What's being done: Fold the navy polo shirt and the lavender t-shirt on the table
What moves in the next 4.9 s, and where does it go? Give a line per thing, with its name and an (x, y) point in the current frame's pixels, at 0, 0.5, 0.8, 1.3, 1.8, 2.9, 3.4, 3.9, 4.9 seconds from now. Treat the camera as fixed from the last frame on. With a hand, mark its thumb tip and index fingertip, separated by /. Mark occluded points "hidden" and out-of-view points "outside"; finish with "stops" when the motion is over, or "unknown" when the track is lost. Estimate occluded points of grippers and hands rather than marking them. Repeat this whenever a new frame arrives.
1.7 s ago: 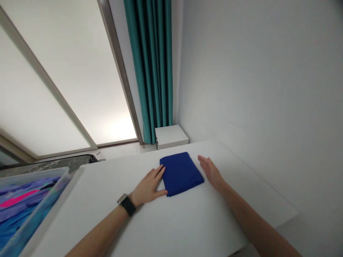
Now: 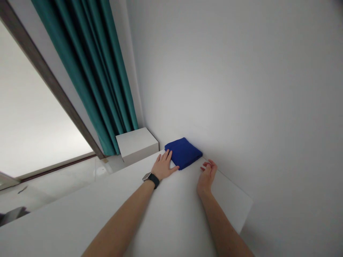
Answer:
left hand: (179, 166)/(172, 151) (176, 173)/(175, 158) (175, 173)/(175, 159) (177, 176)/(181, 163) (171, 161)/(171, 151) (174, 170)/(176, 159) (174, 168)/(176, 158) (174, 169)/(176, 158) (175, 177)/(179, 165)
right hand: (209, 165)/(208, 159) (193, 166)/(193, 160) (193, 167)/(193, 160) (190, 171)/(186, 159) (188, 171)/(186, 161) (191, 169)/(190, 161) stops

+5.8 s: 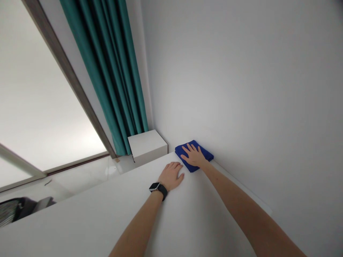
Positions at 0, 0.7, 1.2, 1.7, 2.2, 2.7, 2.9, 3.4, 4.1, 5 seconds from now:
left hand: (183, 174)/(184, 167) (181, 174)/(183, 170) (177, 181)/(178, 179) (164, 195)/(166, 192) (126, 222)/(130, 213) outside/(83, 245) outside/(77, 255) outside outside unknown
right hand: (182, 156)/(182, 147) (200, 174)/(198, 164) (197, 179)/(193, 172) (177, 190)/(174, 185) (149, 202)/(146, 200) (116, 221)/(113, 219) (103, 229)/(99, 226) (96, 236)/(89, 235) (79, 247)/(72, 248) outside

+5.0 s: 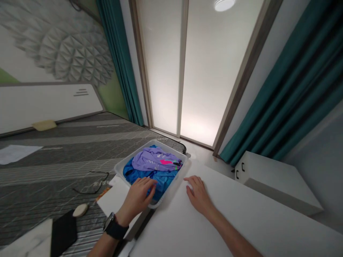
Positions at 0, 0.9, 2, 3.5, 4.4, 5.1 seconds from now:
lavender t-shirt: (154, 161) (150, 159) (225, 224) (260, 238) (263, 251) outside
left hand: (156, 186)/(158, 186) (149, 186)/(148, 194) (222, 246)/(218, 203) (235, 226)/(236, 224) (214, 200)/(209, 180) (245, 235)/(240, 228)
right hand: (189, 187)/(183, 182) (161, 167)/(158, 160) (240, 214)/(231, 213) outside/(275, 246) outside outside/(280, 250)

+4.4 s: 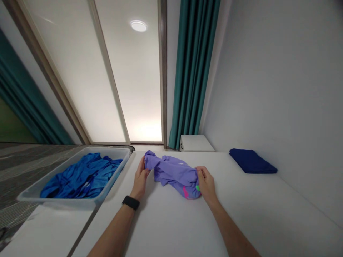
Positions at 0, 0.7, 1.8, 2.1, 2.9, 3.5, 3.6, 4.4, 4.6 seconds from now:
lavender t-shirt: (174, 175) (182, 173) (186, 181) (184, 179) (179, 186) (182, 189) stops
left hand: (148, 167)/(145, 157) (163, 171)/(163, 171) (167, 177)/(168, 181) (174, 187)/(172, 191) (157, 171)/(157, 175) (164, 184)/(164, 183) (160, 179)/(160, 178) (161, 173)/(164, 174) (163, 174)/(166, 177)
right hand: (198, 171)/(195, 170) (183, 183)/(179, 168) (213, 175)/(215, 167) (181, 190)/(174, 178) (184, 194)/(181, 182) (214, 184)/(209, 177) (215, 184)/(211, 177) (210, 181)/(206, 180) (205, 179)/(198, 170)

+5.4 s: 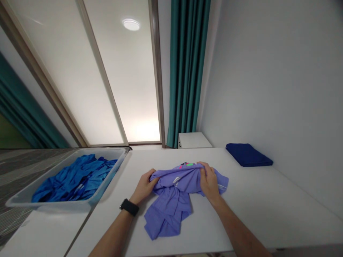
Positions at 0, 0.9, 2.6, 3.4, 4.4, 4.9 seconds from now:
lavender t-shirt: (177, 193) (172, 193) (168, 132) (178, 144) (170, 143) (171, 146)
left hand: (160, 175)/(159, 180) (151, 167)/(157, 170) (153, 136)/(155, 134) (156, 139)/(155, 132) (149, 138)/(148, 138) (144, 147)/(146, 145)
right hand: (202, 168)/(197, 163) (195, 170)/(196, 175) (206, 122)/(202, 123) (199, 137)/(196, 136) unknown

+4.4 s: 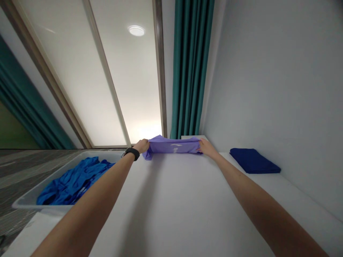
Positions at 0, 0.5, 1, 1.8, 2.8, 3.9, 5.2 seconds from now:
lavender t-shirt: (173, 147) (174, 150) (174, 166) (176, 175) (176, 184) (177, 189) (177, 189)
left hand: (151, 142)/(151, 141) (147, 151)/(148, 149) (144, 179)/(148, 170) (156, 200)/(160, 196) (156, 221)/(156, 225) (166, 187)/(166, 176) (167, 192)/(166, 180)

